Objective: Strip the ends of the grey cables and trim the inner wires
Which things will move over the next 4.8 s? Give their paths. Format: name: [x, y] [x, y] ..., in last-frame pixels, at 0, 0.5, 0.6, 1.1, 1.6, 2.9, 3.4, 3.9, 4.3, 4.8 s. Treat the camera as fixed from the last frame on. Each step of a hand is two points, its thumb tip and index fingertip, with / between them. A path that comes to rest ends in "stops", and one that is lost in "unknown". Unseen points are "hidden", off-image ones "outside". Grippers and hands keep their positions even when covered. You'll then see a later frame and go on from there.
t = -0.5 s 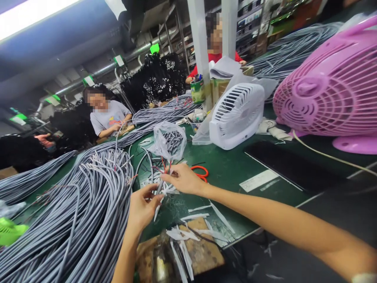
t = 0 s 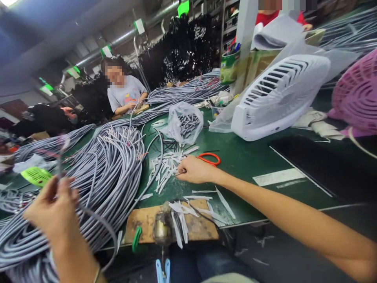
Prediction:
grey cable: hidden hidden hidden [75, 234] [91, 128] [159, 160] [166, 162] [160, 161] [164, 161] [165, 164]
right hand: [179, 176]/[183, 179] [173, 171]/[177, 175] [173, 171]/[177, 175] [172, 170]/[177, 175] [166, 162]/[169, 168] [175, 152]/[180, 165] [173, 152]/[177, 167] [175, 153]/[182, 166] [175, 153]/[182, 166] [173, 155]/[181, 169]

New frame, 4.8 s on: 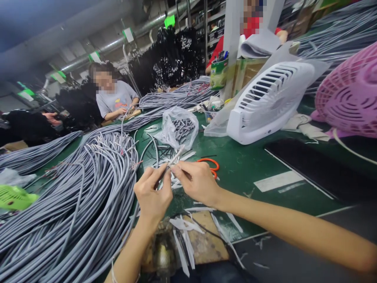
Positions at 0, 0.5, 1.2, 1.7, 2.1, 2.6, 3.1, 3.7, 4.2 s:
grey cable: [163, 175] [160, 169] [164, 169] [155, 164] [163, 169] stops
left hand: [166, 170]/[168, 164] [163, 164]/[168, 165] [167, 168]/[170, 170] [157, 159]/[156, 172] [166, 164]/[162, 177] [169, 167]/[163, 181] [167, 167]/[169, 177] [165, 165]/[165, 177] [170, 168]/[167, 175]
right hand: [172, 165]/[181, 180] [173, 173]/[178, 186] [172, 164]/[183, 179] [168, 177]/[176, 191] [171, 166]/[184, 178] [171, 167]/[179, 181] [171, 165]/[177, 180] [169, 174]/[172, 183] [171, 169]/[177, 183]

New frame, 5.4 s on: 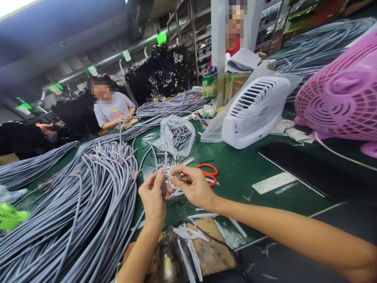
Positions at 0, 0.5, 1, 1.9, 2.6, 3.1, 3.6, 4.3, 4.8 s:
grey cable: [164, 186] [165, 178] [163, 179] [173, 180] [172, 179] [168, 179] [168, 179] [169, 180] [161, 182]
left hand: [166, 171]/[164, 178] [154, 171]/[159, 184] [171, 176]/[166, 177] [177, 178]/[174, 176] [178, 178]/[174, 174] [172, 176]/[162, 179] [172, 179]/[172, 176] [173, 178]/[175, 176] [159, 185]/[163, 171]
right hand: [170, 179]/[171, 180] [174, 162]/[178, 168] [180, 157]/[184, 160] [185, 153]/[187, 163] [179, 173]/[181, 184] [177, 156]/[176, 159] [173, 169]/[176, 172] [182, 152]/[184, 153] [188, 163]/[190, 157]

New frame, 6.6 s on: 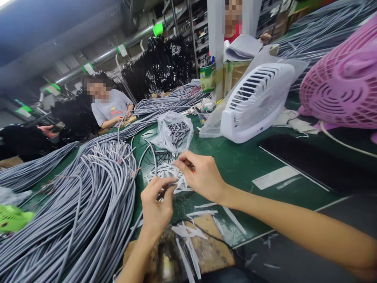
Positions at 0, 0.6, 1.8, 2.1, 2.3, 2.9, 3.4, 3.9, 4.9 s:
grey cable: [168, 187] [166, 185] [166, 183] [160, 187] [152, 185] [170, 183] [164, 175] [160, 176] [164, 177]
left hand: [172, 184]/[176, 183] [171, 183]/[155, 194] [166, 175]/[170, 191] [164, 173]/[165, 191] [155, 173]/[153, 188] [148, 172]/[151, 183] [170, 175]/[167, 166] [163, 175]/[166, 174] [165, 180]/[166, 173]
right hand: [173, 160]/[177, 167] [168, 186]/[162, 165] [173, 166]/[171, 169] [175, 164]/[174, 169] [172, 167]/[172, 171] [167, 169]/[173, 179] [172, 159]/[170, 165] [176, 165]/[171, 175] [178, 170]/[175, 175]

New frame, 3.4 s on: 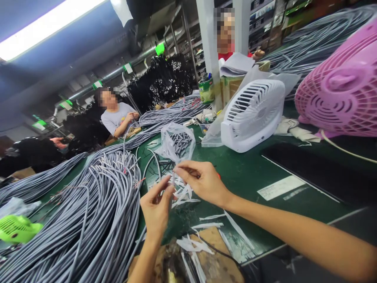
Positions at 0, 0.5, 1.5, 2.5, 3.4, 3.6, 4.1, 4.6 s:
grey cable: [168, 186] [163, 187] [167, 187] [170, 190] [146, 184] [165, 189] [169, 197] [157, 185]
left hand: [174, 185]/[170, 177] [166, 185]/[169, 184] [169, 190]/[170, 183] [175, 191]/[179, 188] [154, 183]/[155, 183] [167, 189]/[169, 190] [172, 194]/[174, 198] [161, 186]/[164, 180]
right hand: [174, 170]/[173, 176] [178, 175]/[174, 185] [180, 180]/[177, 185] [186, 165]/[180, 166] [179, 191]/[175, 196] [171, 182]/[173, 177] [177, 179]/[183, 187] [178, 176]/[185, 183]

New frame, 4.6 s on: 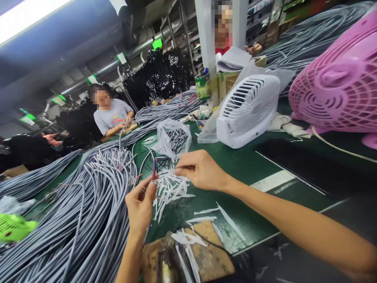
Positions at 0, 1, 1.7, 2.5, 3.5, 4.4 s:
red-handled scissors: [207, 171] [207, 171] [207, 171] [207, 171] [207, 171] [187, 166]
grey cable: [153, 181] [160, 189] [165, 192] [173, 197] [175, 194] [153, 197]
left hand: [156, 182]/[159, 176] [159, 186]/[158, 187] [165, 188]/[164, 178] [175, 197]/[172, 201] [174, 197]/[178, 188] [149, 197]/[158, 199]
right hand: [173, 172]/[180, 179] [167, 195]/[154, 172] [164, 175]/[174, 181] [169, 174]/[182, 180] [169, 167]/[184, 173] [190, 166]/[189, 167]

